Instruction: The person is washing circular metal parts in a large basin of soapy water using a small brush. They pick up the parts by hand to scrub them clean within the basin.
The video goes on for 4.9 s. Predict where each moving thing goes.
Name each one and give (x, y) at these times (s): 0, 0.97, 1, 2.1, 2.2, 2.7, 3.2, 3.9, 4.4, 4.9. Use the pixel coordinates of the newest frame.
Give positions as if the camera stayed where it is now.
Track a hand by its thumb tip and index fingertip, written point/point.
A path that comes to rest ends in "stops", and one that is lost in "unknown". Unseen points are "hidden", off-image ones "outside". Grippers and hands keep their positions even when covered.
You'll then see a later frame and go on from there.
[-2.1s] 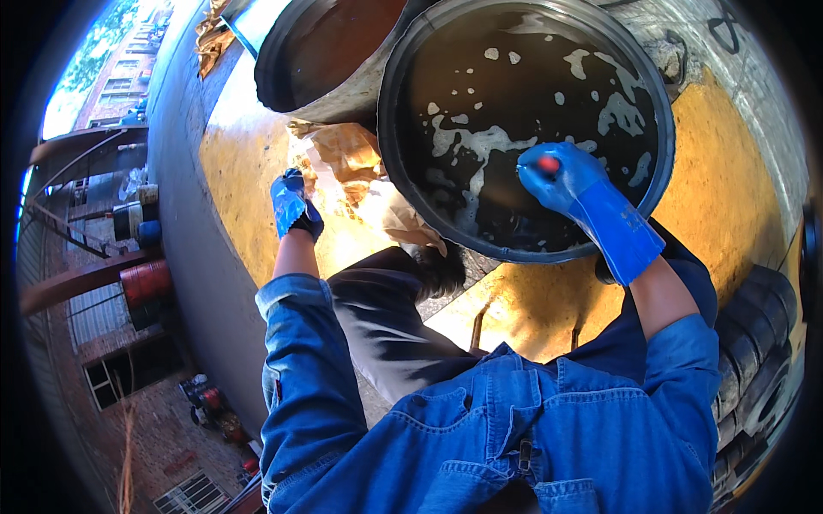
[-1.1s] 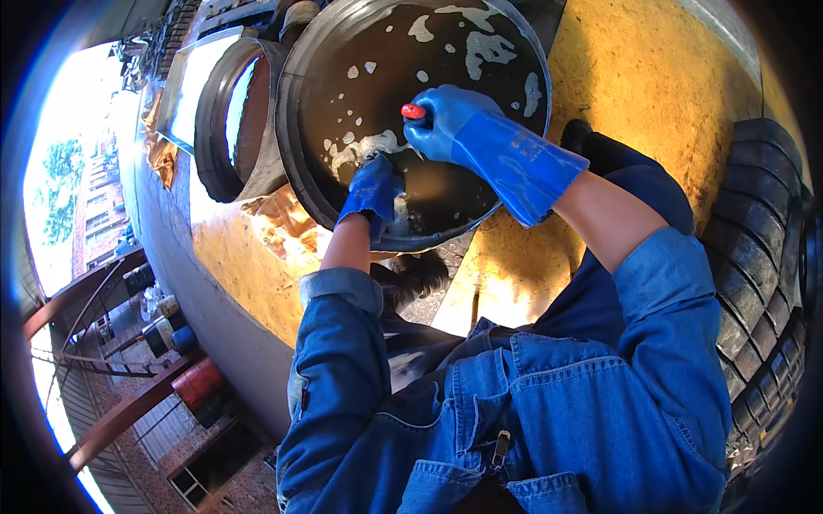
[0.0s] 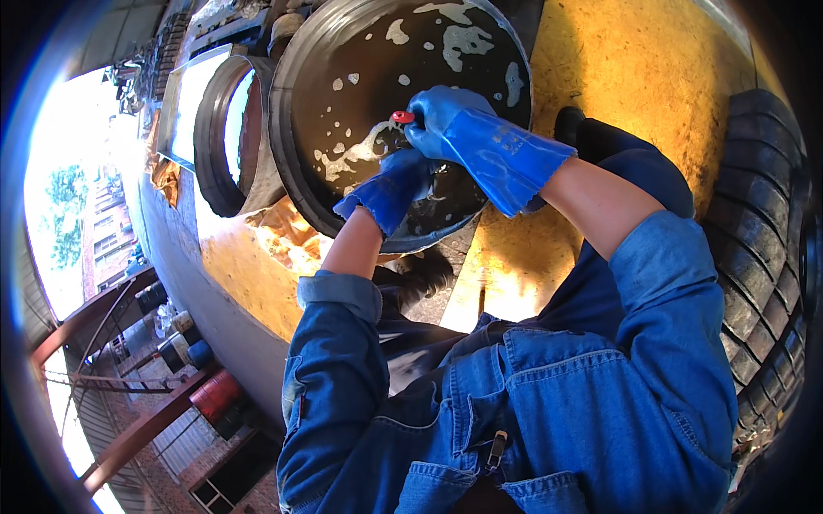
small brush with red-tipped black handle: (411, 121) (382, 131) (378, 136) (409, 189) (413, 185) (426, 144) (437, 158) (430, 124) (418, 145) (442, 125)
round perforated metal disc: hidden (370, 176) (370, 177) (394, 166) (394, 170) (398, 157) (420, 174) (382, 156) (391, 148) (382, 166)
left hand: (426, 158)/(431, 159) (382, 168)/(383, 157) (380, 171)/(380, 159) (377, 167)/(397, 157) (380, 168)/(397, 157) (377, 156)/(389, 148) (412, 178)/(416, 166) (374, 160)/(382, 160) (361, 157)/(388, 155) (363, 164)/(380, 158)
right hand: (413, 132)/(415, 121) (374, 149)/(386, 150) (366, 159)/(378, 158) (401, 195)/(395, 187) (408, 190)/(404, 182) (411, 170)/(420, 163) (443, 177)/(449, 167) (410, 133)/(414, 133) (414, 159)/(417, 148) (440, 131)/(440, 127)

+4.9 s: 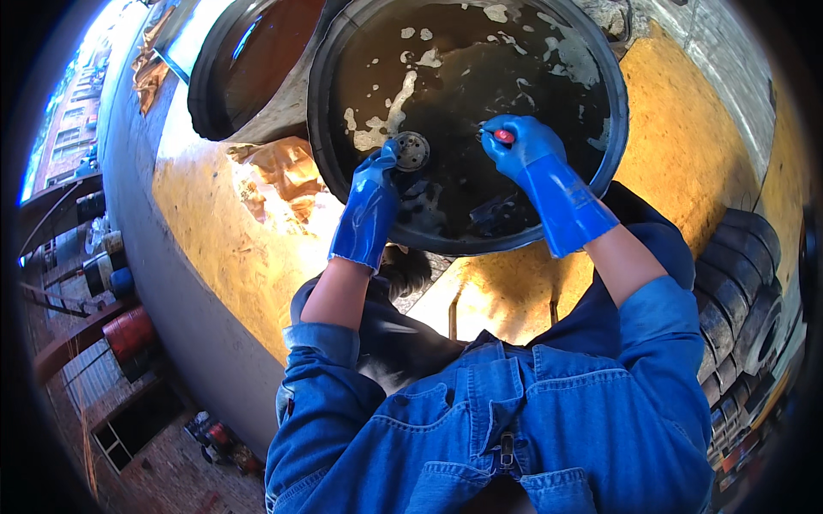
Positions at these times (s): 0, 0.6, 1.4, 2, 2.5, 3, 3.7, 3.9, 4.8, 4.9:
small brush with red-tipped black handle: (495, 135) (460, 198) (458, 182) (495, 131) (485, 130) (481, 135) (481, 229) (488, 212) (498, 199) (495, 193)
round perforated metal disc: (410, 152) (410, 156) (422, 182) (431, 174) (420, 159) (410, 148) (403, 136) (430, 136) hidden hidden
left hand: (393, 142)/(408, 142) (394, 148)/(407, 146) (414, 164)/(431, 161) (433, 188)/(437, 163) (419, 167)/(423, 154) (412, 158)/(415, 146) (411, 148)/(411, 126) (423, 153)/(436, 135) (295, 153)/(299, 148) (360, 140)/(364, 131)
right hand: (492, 140)/(490, 136) (447, 190)/(428, 181) (447, 188)/(433, 182) (473, 132)/(469, 133) (459, 134)/(454, 130) (458, 138)/(464, 145) (482, 231)/(467, 213) (476, 211)/(468, 197) (487, 201)/(485, 189) (484, 194)/(485, 182)

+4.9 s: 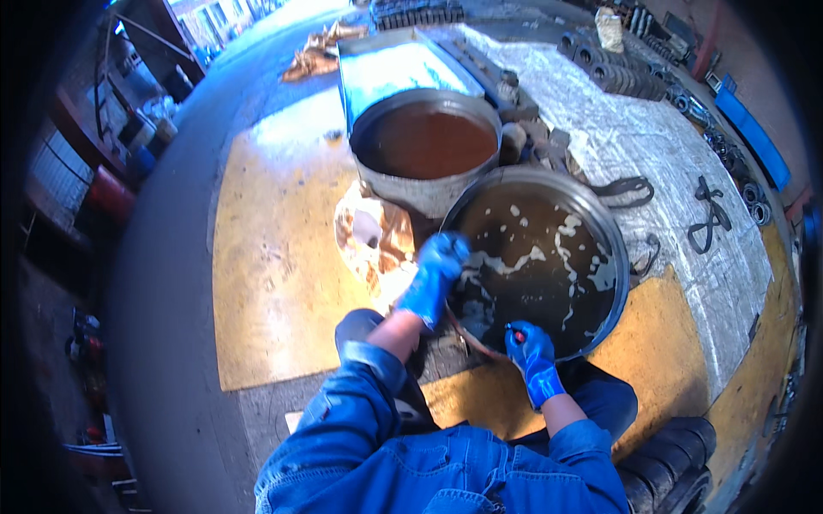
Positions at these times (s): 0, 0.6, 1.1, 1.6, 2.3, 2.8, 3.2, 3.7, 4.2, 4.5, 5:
small brush with red-tipped black handle: (517, 334) (542, 307) (547, 290) (541, 294) (542, 295) (538, 282) (539, 285) (533, 285) (531, 291) (526, 290) (522, 292)
left hand: (468, 252)/(472, 249) (497, 310)/(498, 295) (483, 312)/(483, 301) (476, 314)/(480, 303) (483, 312)/(482, 309) (495, 302)/(492, 293) (486, 315)/(492, 309) (470, 317)/(469, 314) (482, 328)/(481, 322) (477, 327)/(478, 320) (463, 324)/(468, 322)
right hand: (511, 331)/(514, 325) (537, 310)/(539, 312) (545, 298)/(546, 297) (541, 303)/(543, 301) (544, 310)/(545, 307) (540, 297)/(541, 292) (542, 304)/(540, 299) (537, 310)/(534, 303) (537, 314)/(534, 306) (531, 319)/(530, 311) (527, 321)/(526, 314)

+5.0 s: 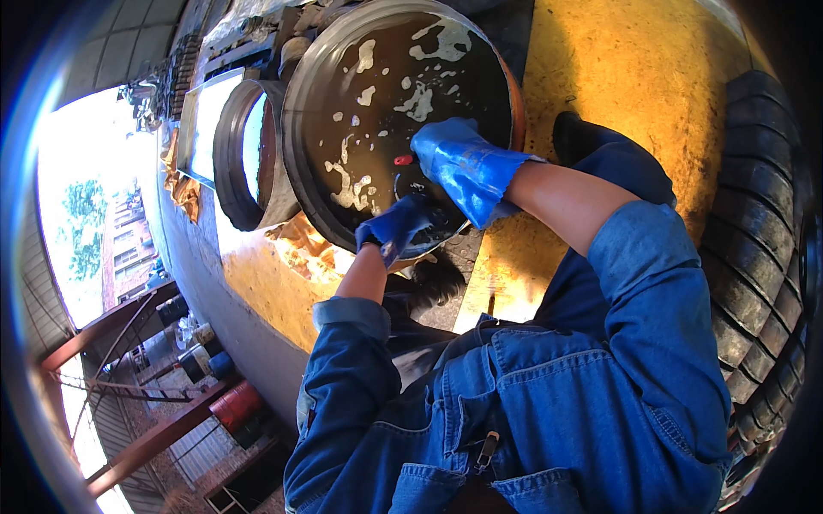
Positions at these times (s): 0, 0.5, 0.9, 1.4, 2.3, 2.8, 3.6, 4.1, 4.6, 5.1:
small brush with red-tipped black handle: (408, 159) (408, 154) (403, 157) (402, 157) (411, 130) (378, 158) (400, 192) (430, 165) (402, 156) (429, 155)
round perforated metal disc: hidden hidden hidden hidden (403, 199) (379, 207) (396, 190) (398, 184) stops
left hand: (423, 220)/(428, 210) (451, 214)/(450, 200) (463, 206)/(457, 197) (417, 207)/(417, 197) (402, 204)/(406, 192) (366, 206)/(371, 192) (385, 177)/(403, 169) (382, 181)/(397, 167) (377, 184)/(388, 170) (375, 176)/(387, 165)
right hand: (444, 172)/(440, 165) (448, 166)/(444, 158) (439, 165)/(436, 159) (442, 163)/(439, 159) (413, 147)/(421, 145) (367, 179)/(382, 181) (388, 195)/(386, 189) (428, 171)/(432, 165) (387, 171)/(388, 162) (412, 171)/(419, 169)

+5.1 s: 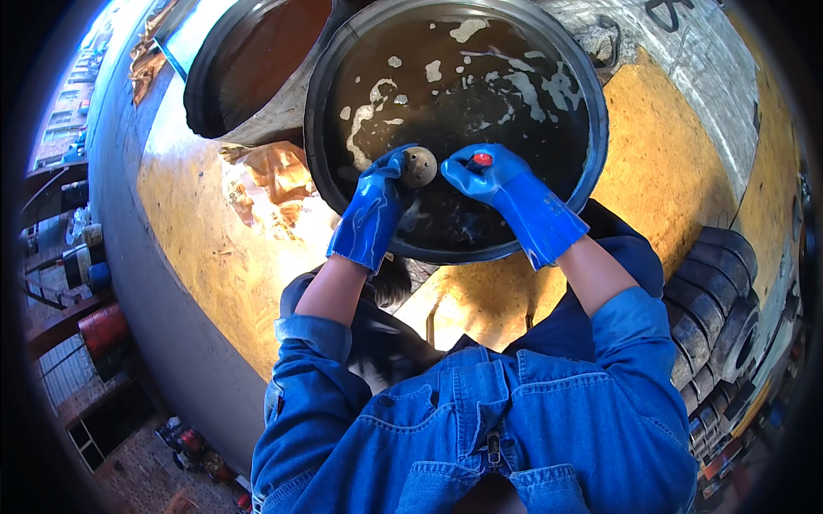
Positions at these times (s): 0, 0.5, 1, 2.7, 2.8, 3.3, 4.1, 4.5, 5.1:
small brush with red-tipped black handle: (473, 163) (447, 187) (467, 161) (446, 181) (464, 165) (466, 167) (491, 165) (497, 163) (470, 179)
round perforated metal disc: (417, 166) (427, 173) (414, 173) (414, 191) (419, 191) (406, 180) (452, 182) (457, 179) (525, 54)
left hand: (402, 152)/(416, 147) (423, 151)/(447, 152) (404, 165)/(411, 144) (402, 150)/(440, 164) (395, 150)/(434, 162) (384, 145)/(422, 150) (427, 161)/(442, 162) (448, 175)/(447, 176) (511, 47)/(513, 55)
right hand: (450, 169)/(453, 170) (456, 185)/(447, 171) (445, 170)/(436, 161) (431, 188)/(426, 177) (449, 163)/(447, 157) (449, 170)/(451, 166) (467, 182)/(466, 181) (474, 181)/(474, 179) (467, 194)/(458, 192)

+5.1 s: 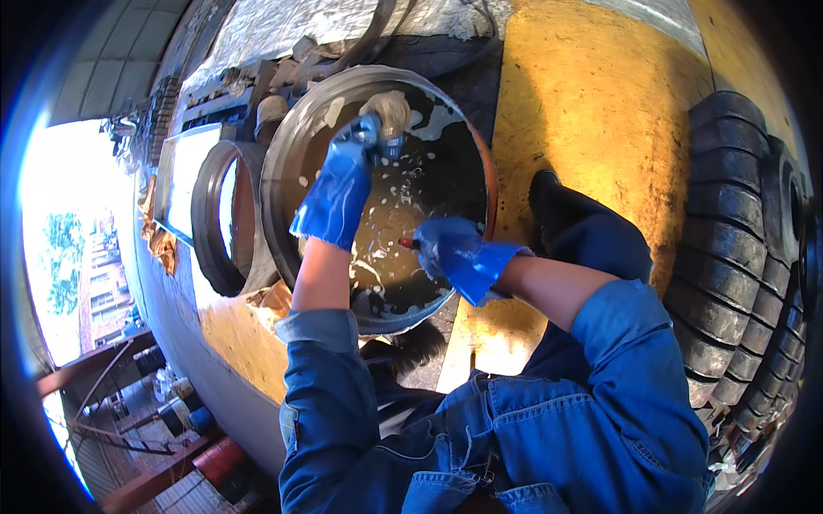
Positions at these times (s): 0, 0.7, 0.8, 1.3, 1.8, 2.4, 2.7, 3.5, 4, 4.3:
small brush with red-tipped black handle: (413, 243) (418, 225) (419, 207) (423, 188) (424, 205) (408, 247) (406, 240) (382, 204) (395, 223) (378, 257)
round perforated metal disc: (386, 114) (386, 85) (371, 106) (390, 184) (400, 198) (392, 64) (373, 133) (352, 253) (370, 240) (360, 261)
left hand: (368, 121)/(380, 121) (380, 88)/(389, 96) (358, 106)/(368, 114) (386, 199)/(386, 191) (403, 201)/(391, 201) (389, 69)/(404, 77) (361, 129)/(374, 134) (346, 257)/(357, 253) (352, 249)/(380, 245) (339, 246)/(373, 229)
right hand: (415, 257)/(410, 258) (424, 239)/(432, 240) (409, 220)/(423, 221) (400, 207)/(404, 204) (431, 219)/(431, 214) (427, 253)/(423, 248) (421, 248)/(421, 245) (366, 218)/(381, 215) (378, 243)/(389, 237) (384, 264)/(367, 258)

